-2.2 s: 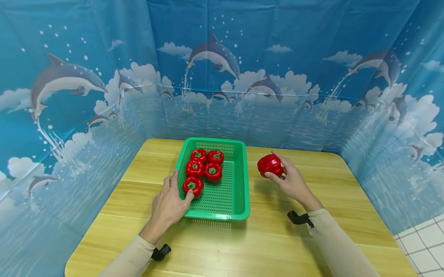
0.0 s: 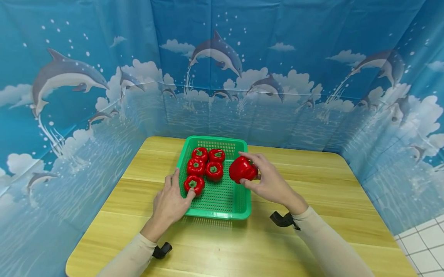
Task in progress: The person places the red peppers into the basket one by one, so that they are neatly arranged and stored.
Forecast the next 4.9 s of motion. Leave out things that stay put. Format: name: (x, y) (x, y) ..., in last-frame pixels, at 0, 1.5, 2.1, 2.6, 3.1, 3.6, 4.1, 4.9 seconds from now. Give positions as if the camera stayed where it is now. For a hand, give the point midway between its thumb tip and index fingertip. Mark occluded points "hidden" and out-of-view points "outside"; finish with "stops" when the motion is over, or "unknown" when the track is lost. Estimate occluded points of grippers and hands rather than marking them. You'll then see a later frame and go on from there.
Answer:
red bell pepper: (242, 170) (226, 173) (223, 177) (220, 182) (217, 187) (215, 188) stops
right hand: (245, 166) (229, 171) (225, 178) (223, 182) (221, 187) stops

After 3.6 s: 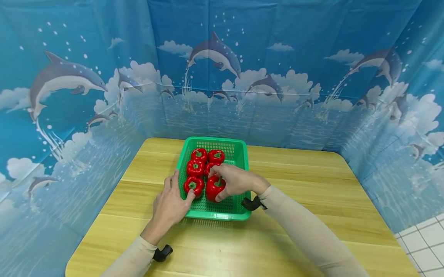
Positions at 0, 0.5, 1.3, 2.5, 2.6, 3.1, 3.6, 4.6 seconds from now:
right hand: (219, 190) (219, 188) (221, 187) (226, 183) (227, 183) (231, 181) (234, 181) (256, 182)

